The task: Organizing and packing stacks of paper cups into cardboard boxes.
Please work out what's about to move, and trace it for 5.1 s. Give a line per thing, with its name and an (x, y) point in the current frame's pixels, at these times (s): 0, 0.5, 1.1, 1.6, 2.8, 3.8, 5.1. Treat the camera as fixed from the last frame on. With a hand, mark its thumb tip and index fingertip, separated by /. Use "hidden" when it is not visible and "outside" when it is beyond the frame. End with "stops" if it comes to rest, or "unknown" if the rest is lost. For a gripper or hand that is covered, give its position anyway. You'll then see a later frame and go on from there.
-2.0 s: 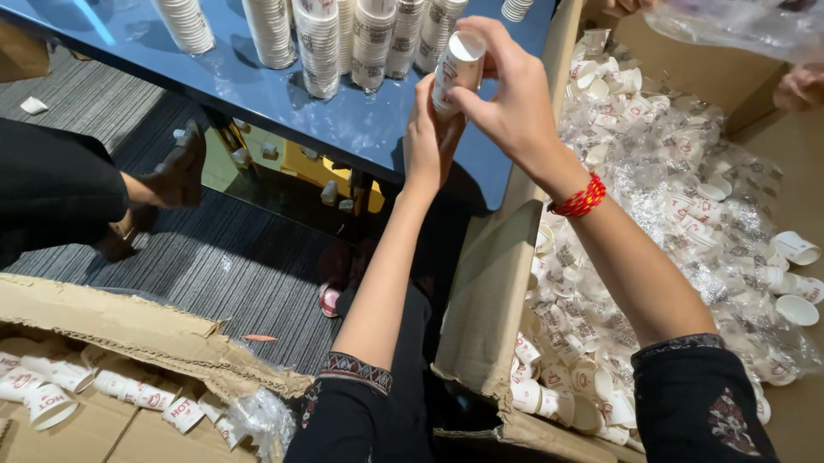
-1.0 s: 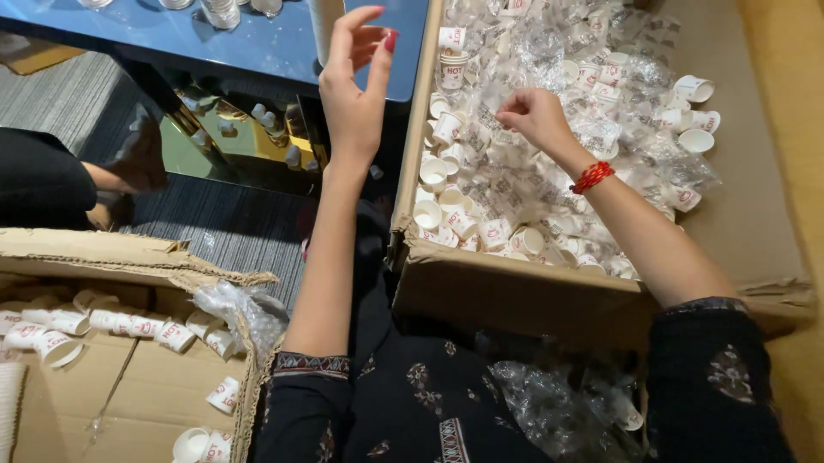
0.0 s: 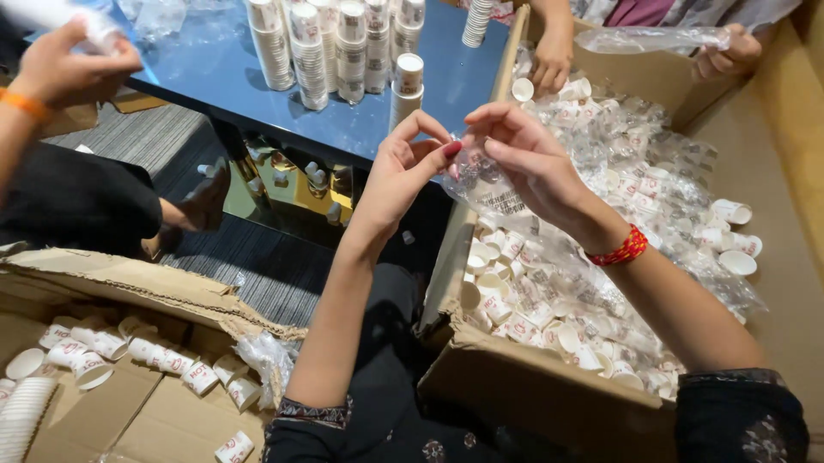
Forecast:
tall stack of paper cups: (407, 93) (407, 93) (407, 93) (407, 93) (415, 126) (689, 246) (648, 246)
clear plastic sleeve: (487, 183) (456, 141) (407, 188) (469, 112) (412, 115) (696, 252) (659, 251)
left hand: (457, 150)/(449, 147) (391, 100)/(388, 103) (375, 93)/(377, 87) (408, 131)/(411, 136) (396, 155)/(391, 142) (627, 183)/(632, 172) (576, 182)/(572, 183)
right hand: (493, 147)/(470, 126) (440, 92)/(418, 76) (420, 149)/(396, 131) (439, 140)/(433, 120) (417, 149)/(424, 153) (646, 181)/(606, 191) (605, 213)/(593, 210)

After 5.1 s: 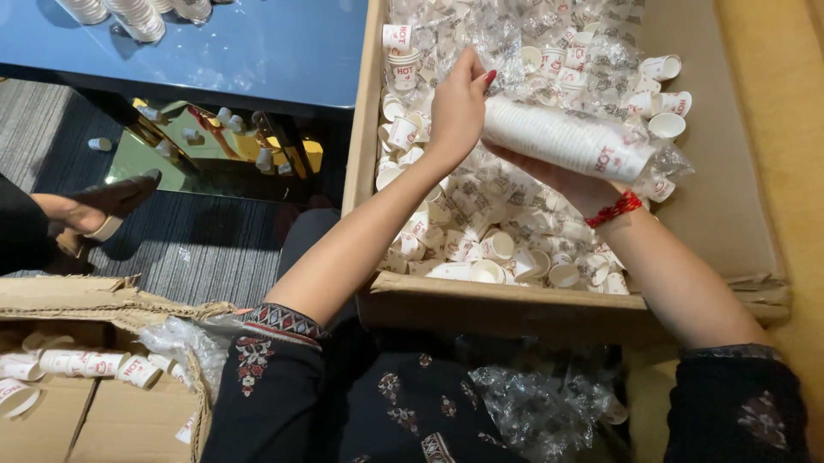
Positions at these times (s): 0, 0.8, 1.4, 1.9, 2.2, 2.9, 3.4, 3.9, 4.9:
tall stack of paper cups: (566, 139) (565, 67) (560, 155) (542, 129) (545, 150) (519, 175) (587, 135) outside outside
clear plastic sleeve: (579, 141) (571, 61) (562, 152) (547, 128) (543, 151) (518, 175) (584, 136) outside outside
left hand: (481, 75)/(476, 78) (479, 63)/(476, 69) (492, 83)/(490, 88) (486, 104)/(487, 100) (507, 93)/(501, 92) (505, 115)/(504, 119) (527, 149)/(547, 108) (243, 7)/outside (348, 93)/(310, 50)
right hand: (518, 108)/(505, 106) (497, 123)/(489, 110) (518, 110)/(503, 103) (538, 94)/(523, 93) (535, 93)/(523, 84) (514, 113)/(508, 118) (552, 97)/(527, 98) (480, 124)/(469, 131) (440, 257)/(428, 212)

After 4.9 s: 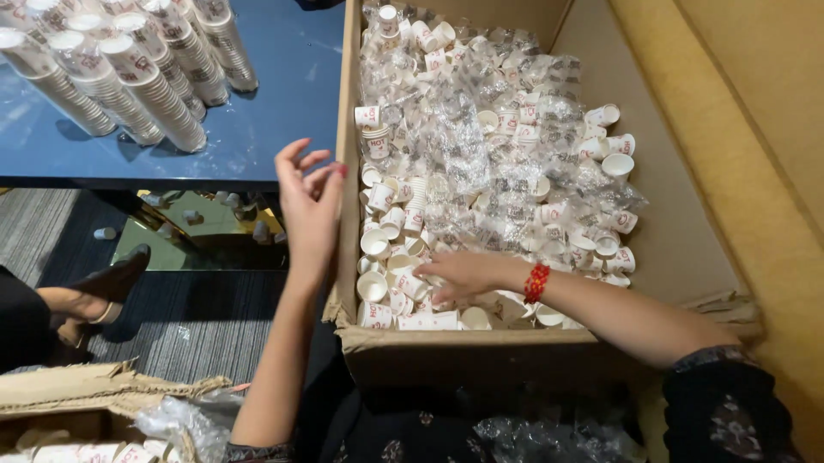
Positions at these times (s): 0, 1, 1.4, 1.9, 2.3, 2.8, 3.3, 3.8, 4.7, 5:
short stack of paper cups: hidden hidden hidden (422, 277) (410, 239) (427, 220) (422, 247) (387, 245) (419, 273) (431, 269)
white paper cup: hidden hidden (505, 303) (458, 289) (431, 263) (441, 249) (452, 266) (449, 232) (453, 282) (454, 262)
left hand: (339, 173)/(307, 144) (420, 312)/(420, 261) (426, 308)/(419, 260) (428, 308)/(419, 264) (428, 284)/(409, 242) (416, 276)/(423, 214) (401, 245)/(414, 226) (423, 267)/(402, 233) (411, 292)/(408, 243) (428, 294)/(409, 252)
right hand: (432, 303)/(417, 264) (549, 314)/(546, 295) (501, 320)/(511, 285) (431, 282)/(428, 271) (413, 243)/(406, 251) (430, 222)/(405, 225) (425, 261)/(402, 231) (434, 214)/(421, 198) (418, 264)/(400, 251) (441, 209)/(430, 245)

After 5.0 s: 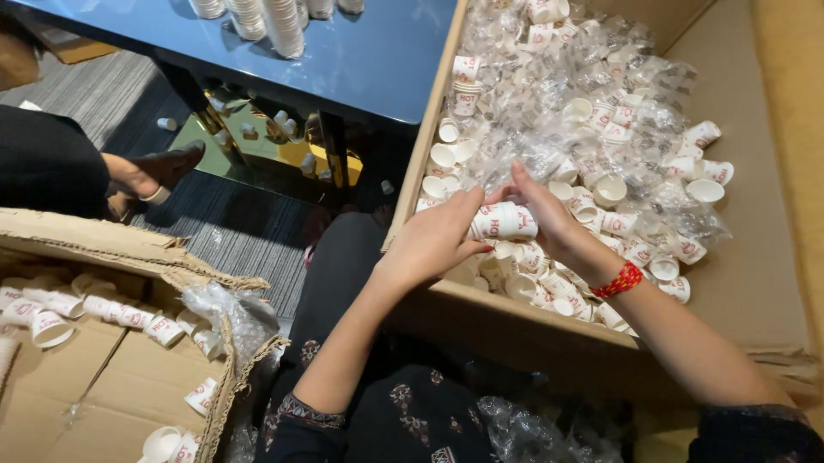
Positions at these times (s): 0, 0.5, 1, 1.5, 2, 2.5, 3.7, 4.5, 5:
short stack of paper cups: (492, 223) (487, 231) (479, 224) (478, 226) (478, 205) (475, 227) (474, 215) (466, 214) (466, 234)
clear plastic sleeve: (528, 157) (561, 171) (505, 164) (526, 153) (530, 157) hidden hidden hidden hidden
white paper cup: hidden hidden hidden hidden hidden hidden (501, 208) (504, 240) hidden
left hand: (487, 244)/(479, 198) (489, 256)/(498, 204) (481, 249)/(481, 201) (482, 249)/(482, 202) (488, 229)/(470, 180) (478, 252)/(476, 204) (477, 242)/(475, 197) (463, 236)/(477, 184) (469, 254)/(460, 211)
right hand: (518, 165)/(493, 200) (536, 152)/(502, 156) (466, 253)/(462, 243) (557, 137)/(549, 132) (464, 250)/(458, 240) (470, 288)/(456, 270) (491, 188)/(488, 165) (474, 205)/(467, 187) (472, 220)/(459, 231)

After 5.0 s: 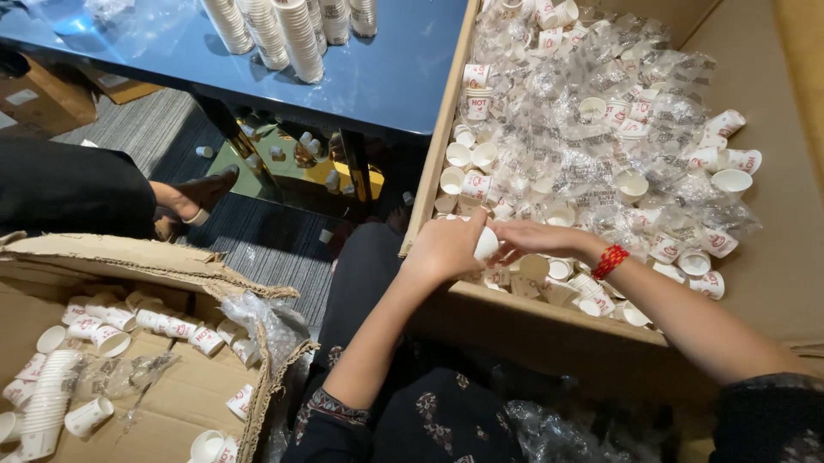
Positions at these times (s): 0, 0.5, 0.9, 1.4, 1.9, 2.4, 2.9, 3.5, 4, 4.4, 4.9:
short stack of paper cups: (484, 243) (495, 238) (491, 228) (492, 225) (493, 214) (484, 212) (496, 217) (490, 209) (494, 207) (487, 214) (492, 228)
handful of paper cups: hidden hidden hidden (518, 196) (520, 213) (525, 203) (535, 219) (536, 182) hidden hidden hidden
left hand: (488, 262)/(478, 221) (497, 263)/(490, 214) (496, 257)/(487, 205) (499, 247)/(483, 200) (501, 242)/(474, 189) (501, 224)/(477, 162) (501, 243)/(502, 180) (496, 232)/(478, 171) (502, 235)/(485, 169) (499, 230)/(487, 188) (494, 251)/(493, 201)
right hand: (490, 230)/(478, 241) (491, 273)/(487, 276) (494, 288)/(481, 281) (516, 222)/(500, 180) (501, 230)/(482, 186) (535, 189)/(503, 190) (510, 195)/(507, 225) (540, 148)/(520, 162) (515, 176)/(492, 181) (509, 187)/(493, 219) (472, 294)/(452, 273)

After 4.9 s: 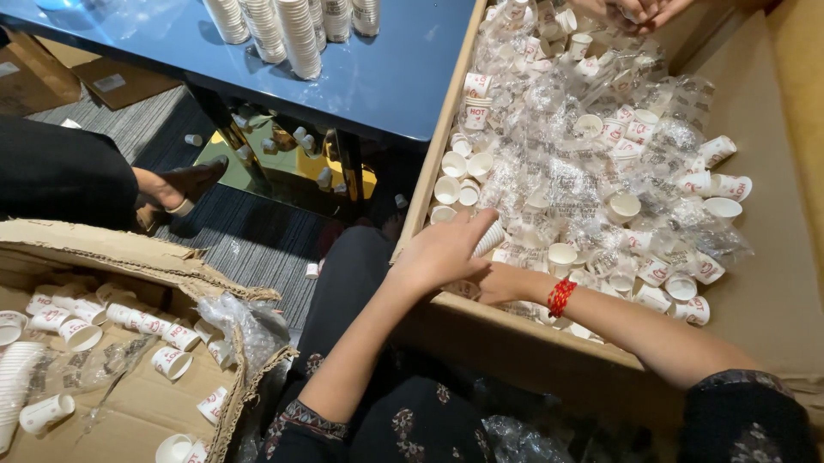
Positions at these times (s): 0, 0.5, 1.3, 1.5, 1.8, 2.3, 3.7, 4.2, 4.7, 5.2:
short stack of paper cups: (488, 237) (492, 237) (502, 221) (505, 226) (507, 225) (501, 225) (499, 232) (496, 230) (497, 221) (509, 237)
white paper cup: hidden hidden hidden hidden hidden hidden hidden hidden (527, 190) (522, 228)
left hand: (489, 260)/(491, 210) (483, 265)/(493, 209) (485, 262)/(510, 184) (489, 263)/(518, 192) (492, 260)/(518, 191) (483, 258)/(513, 189) (483, 266)/(512, 200) (481, 263)/(507, 198) (489, 258)/(502, 189) (486, 266)/(524, 200)
right hand: (464, 302)/(445, 280) (504, 267)/(499, 238) (527, 216)/(514, 136) (532, 173)/(528, 143) (475, 264)/(471, 258) (497, 302)/(478, 279) (466, 303)/(457, 294) (480, 254)/(481, 250) (521, 187)/(507, 178) (502, 230)/(476, 198)

